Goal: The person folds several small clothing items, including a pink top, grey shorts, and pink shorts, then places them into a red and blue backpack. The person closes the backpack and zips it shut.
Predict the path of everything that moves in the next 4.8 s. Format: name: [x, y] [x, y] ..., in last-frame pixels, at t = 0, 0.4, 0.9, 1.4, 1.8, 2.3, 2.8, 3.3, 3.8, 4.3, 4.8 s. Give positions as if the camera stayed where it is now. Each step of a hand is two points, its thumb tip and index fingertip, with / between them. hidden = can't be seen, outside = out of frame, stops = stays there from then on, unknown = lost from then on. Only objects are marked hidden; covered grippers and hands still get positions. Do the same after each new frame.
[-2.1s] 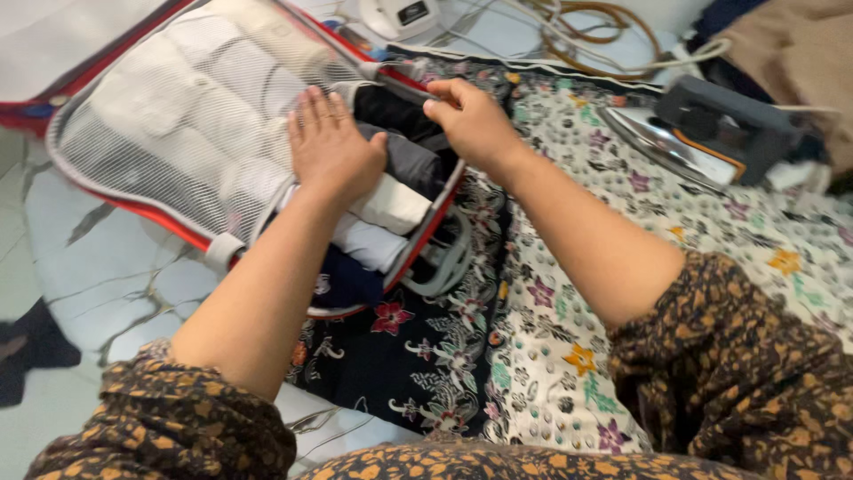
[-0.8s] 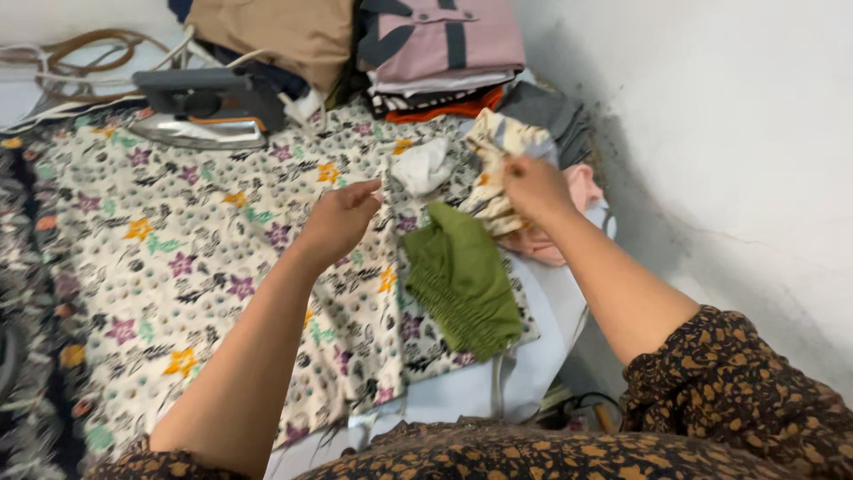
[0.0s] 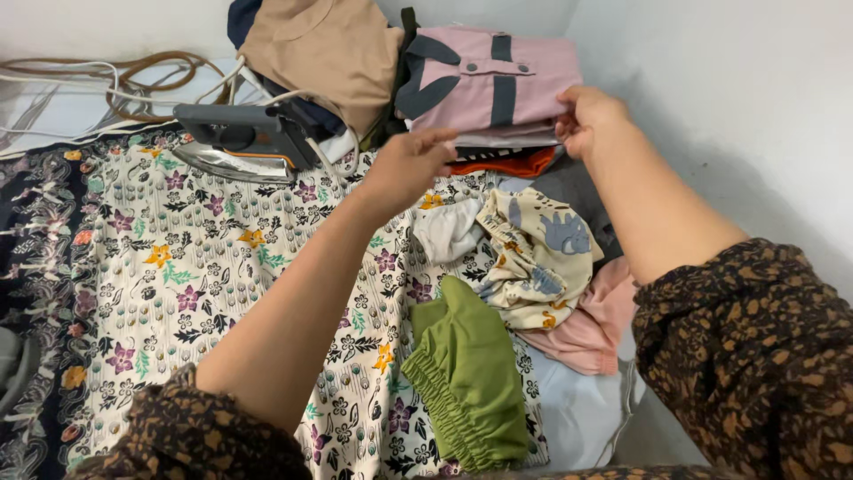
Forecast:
pink top with dark grey trim: [490, 83] [351, 84] [175, 288] [216, 314] [229, 298] [197, 317] [175, 324] [222, 317] [145, 249] [99, 172] [84, 185]
left hand: [450, 152]/[456, 135] [367, 131]/[379, 118] [133, 291]/[162, 273] [97, 301]/[117, 317] [142, 261]/[161, 258] [172, 359]/[156, 311] [171, 447]/[157, 388] [138, 317]/[171, 323] [38, 238]/[85, 235] outside outside
right hand: [560, 90]/[565, 97] [386, 130]/[377, 147] [251, 365]/[247, 364] [240, 257]/[254, 236] [263, 235]/[264, 238] [209, 310]/[193, 264] [222, 370]/[220, 323] [259, 306]/[278, 304] [153, 217]/[154, 227] [103, 133]/[116, 125] [56, 138]/[65, 139]

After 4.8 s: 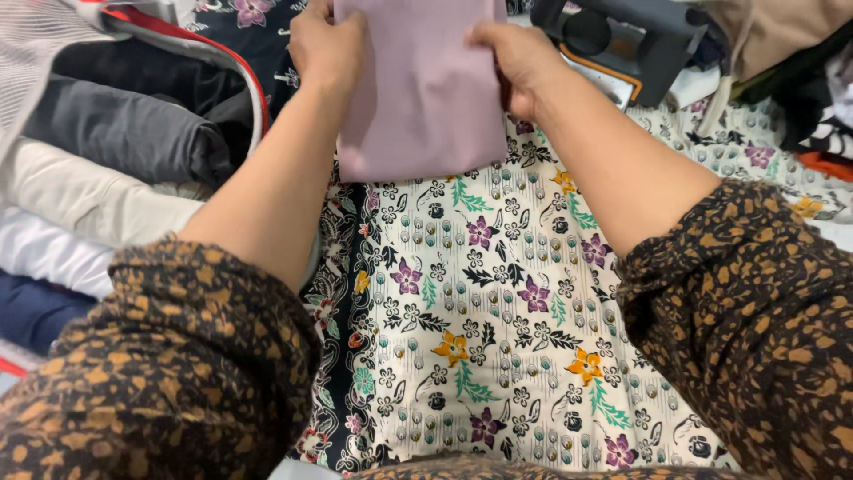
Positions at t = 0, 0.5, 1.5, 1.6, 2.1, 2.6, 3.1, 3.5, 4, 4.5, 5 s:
pink top with dark grey trim: [421, 87] [459, 182] [473, 298] [476, 296] [471, 277] [479, 287] [480, 284] [479, 283] [475, 292] [480, 288] [480, 281]
left hand: [355, 22]/[346, 15] [413, 241]/[439, 202] [432, 453]/[455, 426] [427, 453]/[449, 426] [431, 394]/[424, 381] [445, 430]/[452, 405] [432, 419]/[439, 386] [419, 400]/[412, 381] [422, 401]/[425, 391] [425, 413]/[419, 389] [416, 370]/[399, 363]
right hand: [471, 37]/[464, 38] [513, 245]/[487, 231] [549, 432]/[505, 397] [551, 433]/[513, 402] [536, 371]/[547, 365] [539, 400]/[537, 390] [553, 406]/[539, 382] [563, 373]/[561, 362] [552, 383]/[548, 380] [553, 394]/[551, 375] [552, 356]/[567, 333]

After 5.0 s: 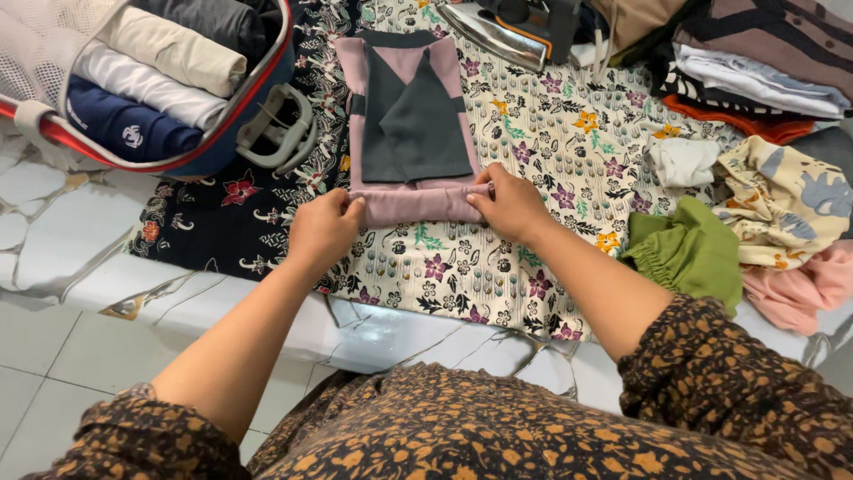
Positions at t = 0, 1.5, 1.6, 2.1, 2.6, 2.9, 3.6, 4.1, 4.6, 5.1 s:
pink top with dark grey trim: [411, 131] [415, 143] [417, 141] [418, 139] [423, 146] [428, 141] [431, 145] [422, 149] stops
left hand: [361, 202]/[349, 205] [380, 211]/[387, 195] [381, 217]/[389, 205] [390, 212]/[374, 205] [390, 181]/[370, 162] [394, 195]/[404, 182] [396, 192]/[394, 185] [401, 174]/[380, 173] [400, 174]/[407, 157] [390, 172]/[384, 151]
right hand: [470, 199]/[482, 183] [466, 206]/[455, 193] [465, 210]/[455, 192] [468, 207]/[467, 185] [477, 186]/[473, 163] [476, 183]/[465, 175] [472, 198]/[469, 184] [462, 169]/[473, 170] [456, 150]/[455, 136] [452, 169]/[452, 136]

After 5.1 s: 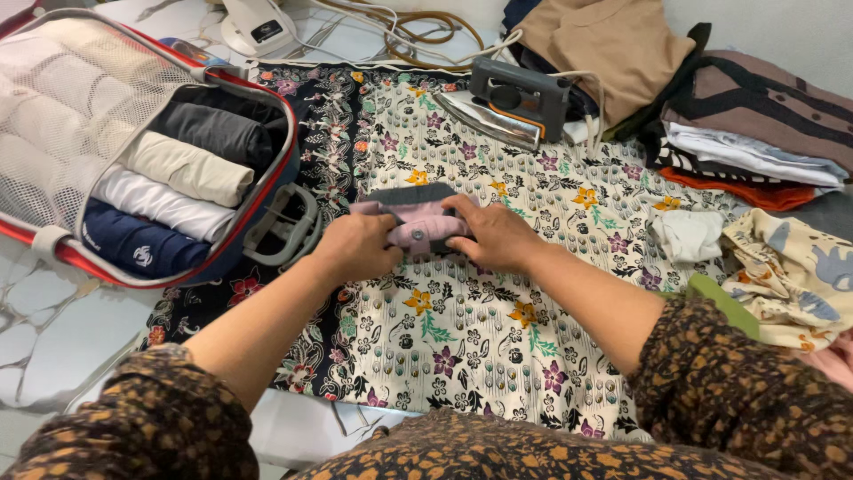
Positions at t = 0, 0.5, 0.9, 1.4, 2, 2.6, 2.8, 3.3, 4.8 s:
pink top with dark grey trim: [421, 223] [423, 232] [400, 266] [343, 266] [236, 145] [125, 105] [129, 104] [112, 121] [11, 61]
red and blue backpack with mesh flap: [131, 147] [131, 147] [131, 147] [131, 147] [115, 156] [91, 154] [79, 151] [40, 142] [2, 136]
left hand: [394, 252]/[389, 231] [401, 243]/[386, 205] [401, 257]/[384, 241] [350, 228]/[326, 208] [149, 167]/[131, 137] [89, 65]/[75, 70] [85, 64]/[66, 67] [84, 64]/[70, 65] [74, 65]/[64, 77]
right hand: [454, 246]/[452, 214] [447, 226]/[452, 204] [436, 249]/[448, 251] [356, 242]/[353, 229] [278, 131]/[284, 130] [167, 90]/[172, 109] [155, 91]/[164, 105] [108, 85]/[106, 85] [99, 112]/[112, 114]

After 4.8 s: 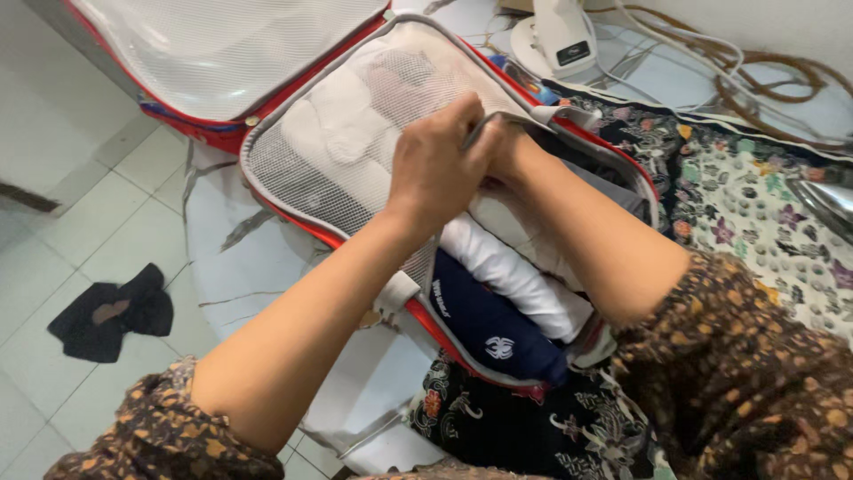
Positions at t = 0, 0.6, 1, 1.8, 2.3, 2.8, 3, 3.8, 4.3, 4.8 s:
pink top with dark grey trim: [416, 96] [443, 83] [466, 113] [466, 113] [466, 113] hidden hidden hidden hidden hidden
red and blue backpack with mesh flap: [433, 200] [459, 186] [434, 183] [475, 194] [568, 317] stops
left hand: [504, 118]/[479, 126] [521, 112]/[508, 123] [493, 145]/[428, 56] [561, 237]/[533, 172] outside outside outside outside outside outside
right hand: [446, 146]/[445, 144] [505, 146]/[510, 128] [558, 114]/[542, 109] [654, 211]/[647, 184] outside outside outside outside outside unknown

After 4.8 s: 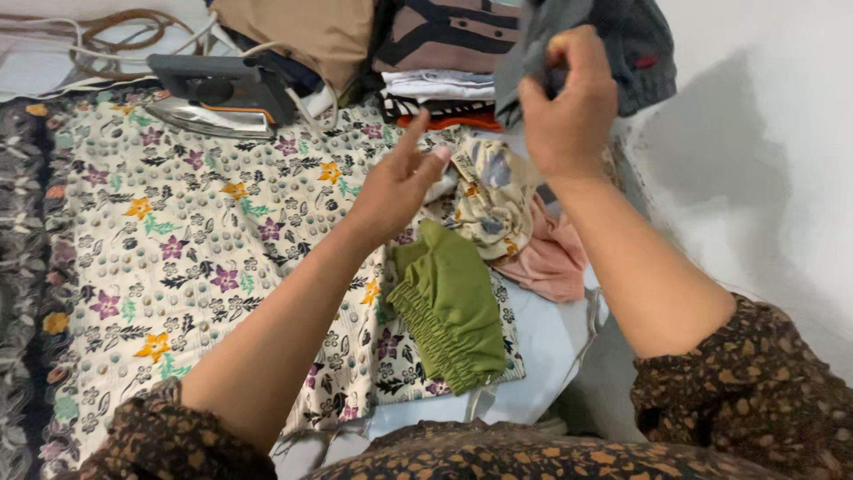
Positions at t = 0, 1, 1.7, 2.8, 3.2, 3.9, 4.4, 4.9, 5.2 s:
grey shorts: [593, 56] [22, 298] outside [37, 307] [4, 307] outside outside outside [2, 312]
left hand: [442, 152]/[421, 111] [73, 289]/[100, 285] [14, 264]/[37, 275] [102, 365]/[95, 368] [57, 373]/[66, 356] [68, 345]/[71, 365] [72, 386]/[46, 358] [50, 348]/[51, 339] [49, 342]/[43, 344]
right hand: [536, 78]/[554, 66] [100, 260]/[134, 243] [106, 213]/[108, 201] [177, 323]/[175, 268] [163, 362]/[119, 341] [123, 340]/[109, 302] [150, 310]/[134, 302] [115, 348]/[78, 306] [123, 322]/[135, 301]

